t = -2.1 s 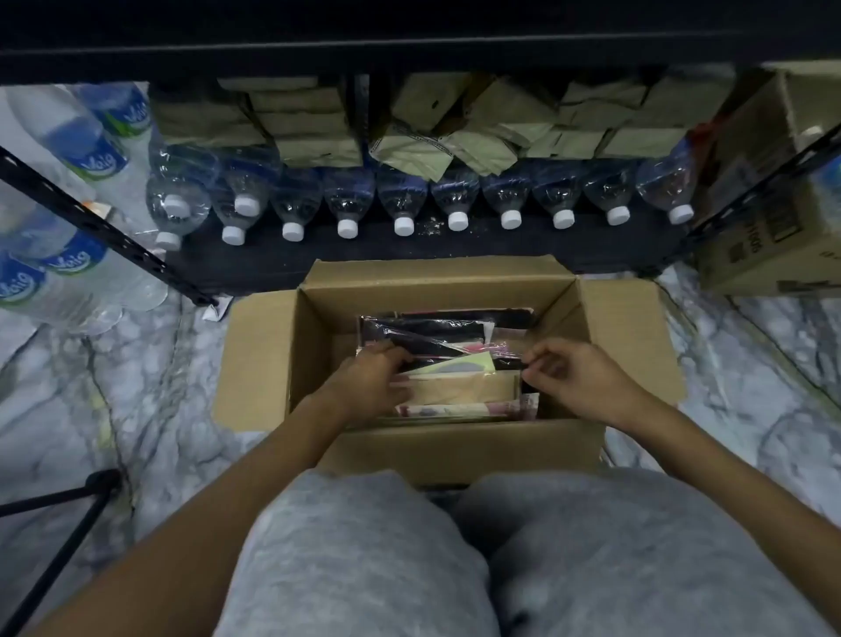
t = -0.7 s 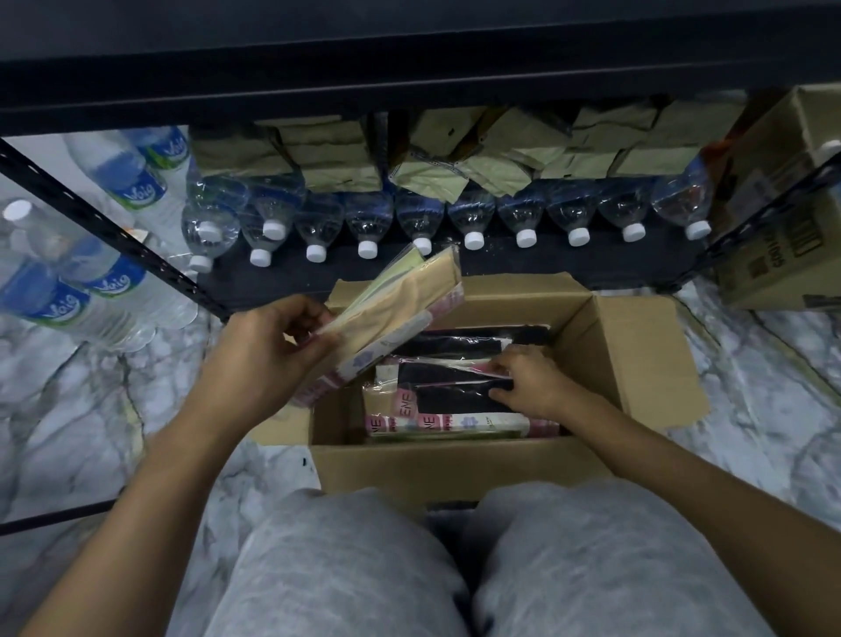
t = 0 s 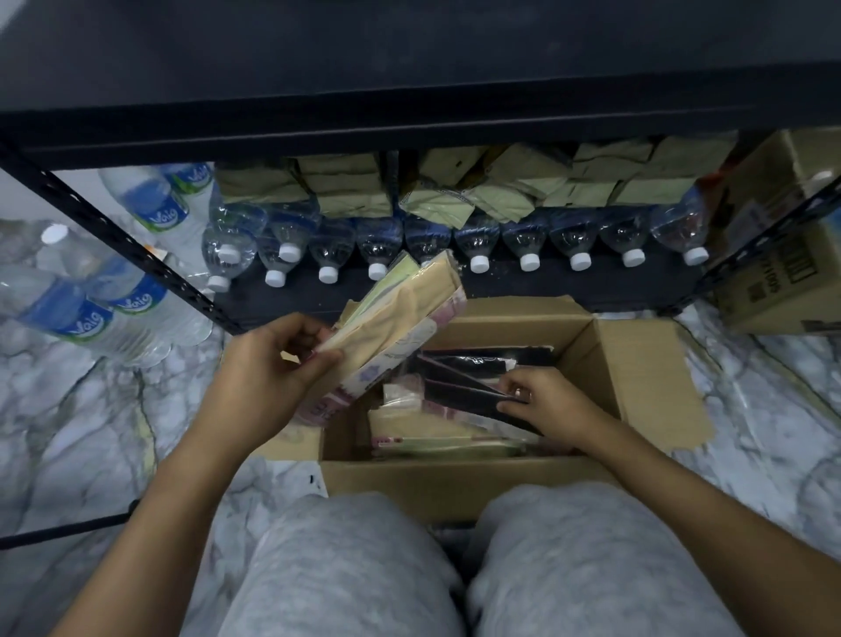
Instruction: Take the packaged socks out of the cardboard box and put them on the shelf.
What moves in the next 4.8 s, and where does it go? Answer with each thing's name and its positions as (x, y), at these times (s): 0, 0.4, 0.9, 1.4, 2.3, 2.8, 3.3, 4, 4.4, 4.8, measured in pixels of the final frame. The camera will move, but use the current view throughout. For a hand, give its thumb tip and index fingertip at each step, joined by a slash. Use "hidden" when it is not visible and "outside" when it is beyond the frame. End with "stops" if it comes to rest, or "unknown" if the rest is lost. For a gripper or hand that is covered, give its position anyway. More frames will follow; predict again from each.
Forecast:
beige sock packs with pink label: (388, 335) (240, 262) outside (155, 6) (135, 45) stops
bunch of black sock packs: (473, 401) (528, 338) outside outside (317, 17) stops
pale green ENE sock packs: hidden (450, 433) (450, 433) (450, 433) (450, 433) (450, 433) (454, 435) (443, 398) (375, 340) (383, 340)
green-orange and purple sock packs: hidden hidden hidden hidden hidden hidden hidden (455, 435) (455, 435) (432, 437)
left hand: (338, 350)/(333, 347) (157, 310)/(134, 295) outside outside (345, 291)/(337, 262) (417, 417)/(419, 392) (424, 427)/(430, 398) (397, 407)/(403, 396) (339, 370)/(329, 355) (346, 370)/(339, 357)
right hand: (496, 407)/(499, 401) (557, 343)/(566, 326) outside outside (497, 215)/(496, 208) (519, 379)/(518, 367) (491, 411)/(490, 395) (532, 379)/(526, 370) (497, 400)/(492, 385) (465, 434)/(458, 403)

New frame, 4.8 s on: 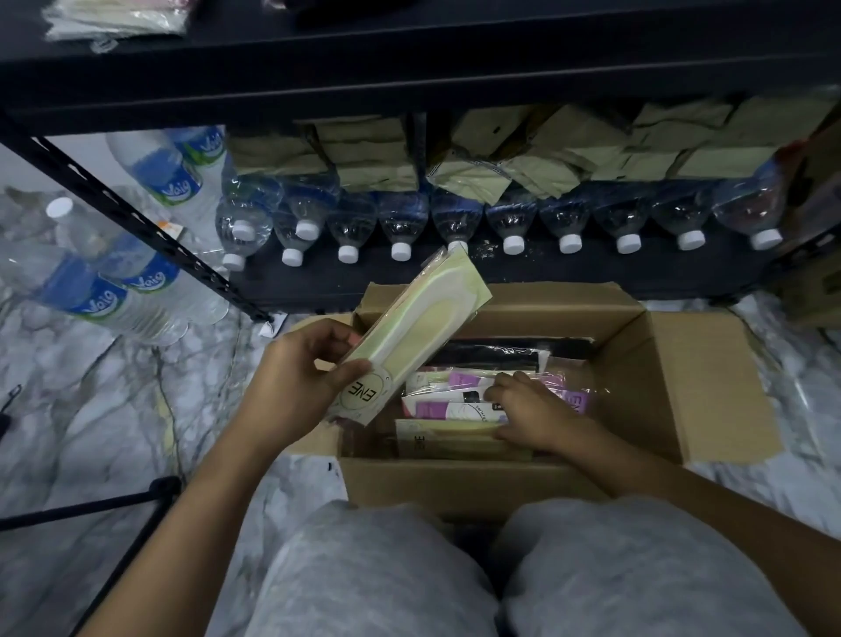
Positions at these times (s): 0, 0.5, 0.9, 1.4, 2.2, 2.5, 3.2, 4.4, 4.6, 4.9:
pale green ENE sock packs: (410, 334) (401, 330) (340, 323) outside outside outside outside stops
green-orange and purple sock packs: (460, 439) (458, 439) (504, 397) hidden outside outside outside stops
pink-white and purple sock packs: hidden hidden (475, 436) (475, 436) (475, 436) (475, 436) (475, 436) (489, 432) (491, 407) (404, 342)
left hand: (367, 365)/(360, 351) (360, 359)/(351, 347) (297, 355)/(286, 341) outside outside outside (311, 281)/(307, 255) (467, 424)/(472, 408) (445, 405)/(454, 393) (345, 366)/(341, 346)
right hand: (493, 431)/(486, 397) (499, 424)/(492, 415) (548, 385)/(548, 391) (780, 254)/(808, 224) outside outside (597, 315)/(604, 305) (564, 383)/(558, 372) (575, 366)/(568, 356) (578, 340)/(572, 342)

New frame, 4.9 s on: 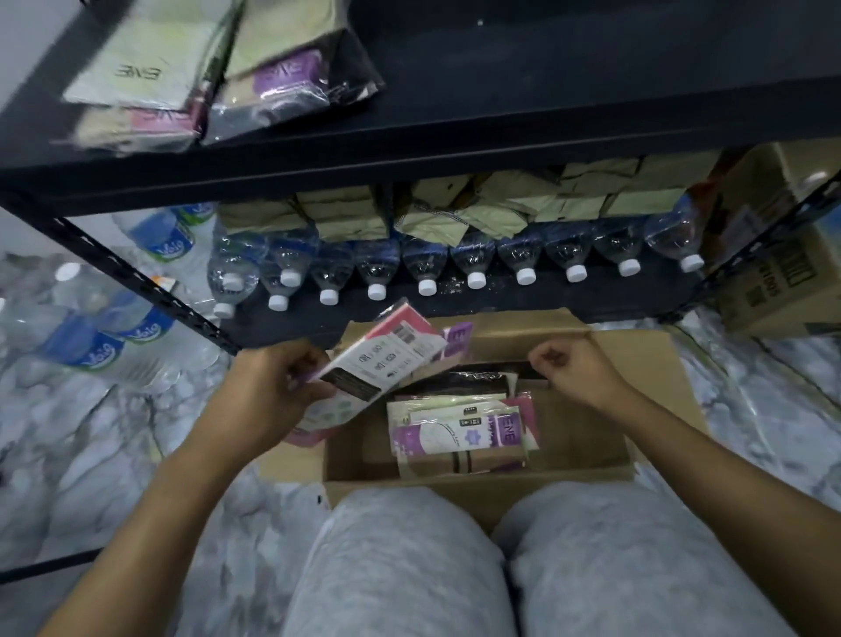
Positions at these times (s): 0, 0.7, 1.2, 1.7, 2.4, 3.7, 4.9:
pink-white and purple sock packs: (374, 370) (311, 381) (319, 383) (316, 379) (137, 301) (155, 29) (159, 38)
beige sock pack with purple label: (460, 440) (452, 444) (457, 448) (466, 411) (500, 307) (292, 18) (295, 36)
left hand: (325, 396)/(320, 377) (283, 404)/(271, 390) (297, 405)/(285, 390) (293, 401)/(281, 386) (117, 336)/(62, 319) outside/(85, 21) (427, 425)/(423, 392)
right hand: (533, 361)/(527, 363) (483, 424)/(477, 398) (488, 442)/(489, 429) (502, 421)/(514, 416) (606, 344)/(628, 331) outside (524, 405)/(524, 394)

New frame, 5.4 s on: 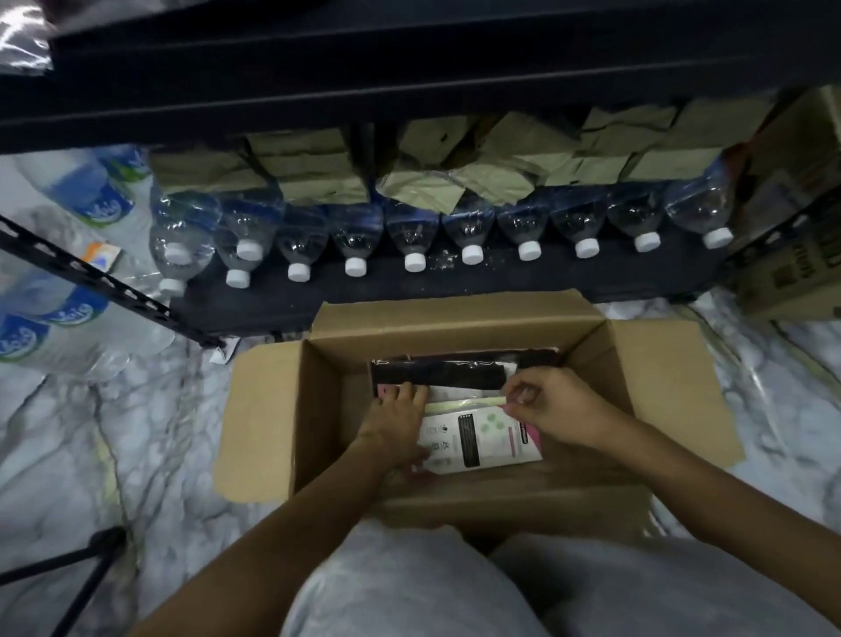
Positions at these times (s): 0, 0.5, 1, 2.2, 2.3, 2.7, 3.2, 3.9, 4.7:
beige sock pack with pink-white card: (473, 440) (471, 446) (377, 377) (232, 396) (228, 397) (228, 396) outside outside outside
green sock pack with grey arch print: (463, 406) (436, 377) (391, 326) (237, 338) (235, 337) (220, 335) outside outside outside
black sock pack with pink label: (480, 360) (480, 360) (480, 360) (463, 388) (460, 395) (456, 371) (598, 331) hidden outside
black sock pack with pink label: (440, 380) (440, 380) (440, 380) (437, 401) (434, 402) (444, 381) (519, 397) outside outside
left hand: (427, 451)/(423, 387) (426, 436)/(432, 414) (306, 400)/(313, 377) (179, 444)/(169, 430) (175, 445)/(164, 433) (163, 448)/(150, 442) outside outside outside
right hand: (503, 408)/(501, 396) (518, 388)/(514, 381) (543, 373)/(536, 369) (470, 387)/(466, 380) (470, 394)/(465, 388) (490, 392)/(481, 376) (603, 392)/(594, 387) outside outside

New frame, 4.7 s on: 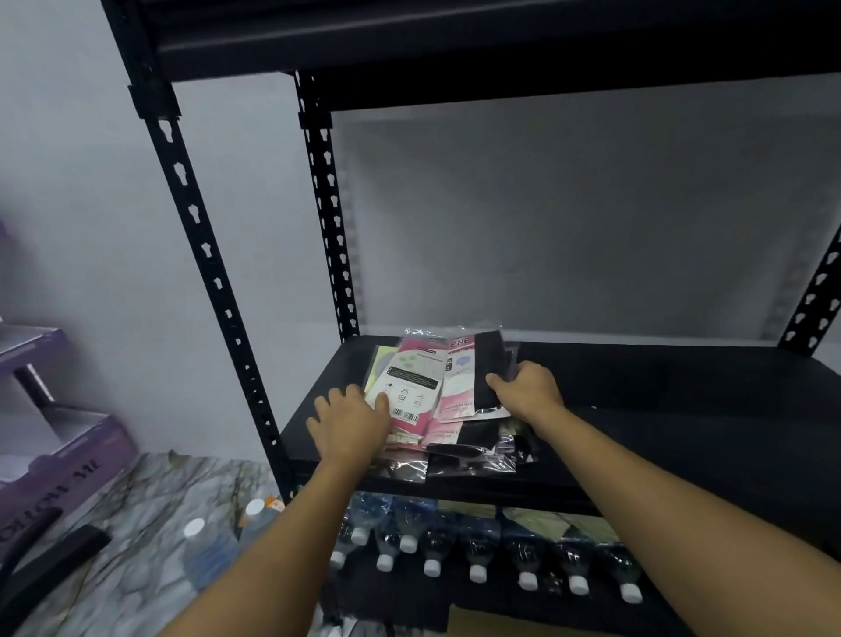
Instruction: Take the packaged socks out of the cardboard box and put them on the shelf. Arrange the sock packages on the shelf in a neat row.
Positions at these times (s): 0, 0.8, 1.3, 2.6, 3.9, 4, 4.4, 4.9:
beige sock pack with pink-white card: (410, 385) (411, 383) (411, 383) (411, 383) (413, 368) (421, 361) (473, 349) (490, 362)
black sock pack with pink label: (476, 376) (483, 377) (483, 377) (483, 377) (522, 368) (551, 364) (760, 381) outside
black sock pack with pink label: (463, 435) (465, 409) stops
left hand: (378, 391)/(357, 392) (470, 465)/(446, 425) (520, 497)/(495, 453) (469, 413)/(451, 384) (405, 384)/(391, 359) (413, 380)/(400, 354) (469, 379)/(456, 347) (483, 384)/(468, 355)
right hand: (485, 374)/(502, 382) (551, 458)/(560, 437) (635, 488)/(634, 462) (542, 414)/(546, 409) (542, 383)/(549, 376) (574, 381)/(579, 373) (814, 406)/(818, 390) outside

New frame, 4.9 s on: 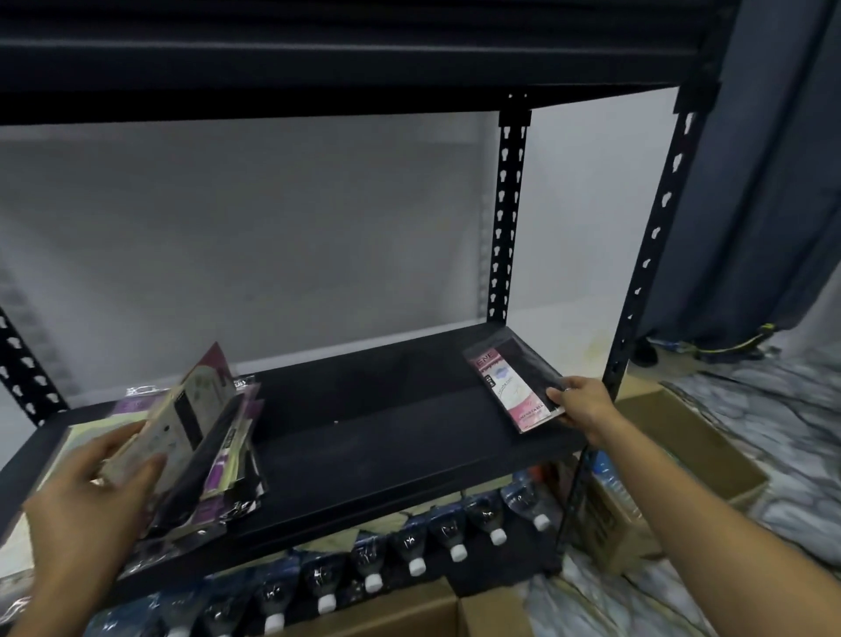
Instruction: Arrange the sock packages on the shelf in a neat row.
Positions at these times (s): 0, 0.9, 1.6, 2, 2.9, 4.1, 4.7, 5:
beige sock pack with pink-white card: (177, 423) (295, 403) (398, 412) (405, 416) (416, 397) (415, 414) stops
green sock pack with grey arch print: (72, 460) (72, 460) (72, 460) (72, 460) (72, 460) (72, 460) (78, 488) (73, 487)
black sock pack with pink label: (204, 466) (204, 466) (204, 466) (204, 466) (204, 466) (204, 466) (176, 472) (185, 457)
left hand: (162, 455)/(140, 426) (284, 448)/(281, 407) (426, 522)/(424, 463) (393, 486)/(388, 470) (416, 418)/(397, 416) (108, 507)/(100, 490) (18, 555)/outside (4, 554)/outside
right hand: (548, 392)/(549, 389) (476, 399)/(475, 407) (410, 429)/(403, 421) (422, 428)/(415, 418) (448, 405)/(452, 401) (232, 467)/(241, 472) (189, 500)/(214, 487) (204, 492)/(220, 460)

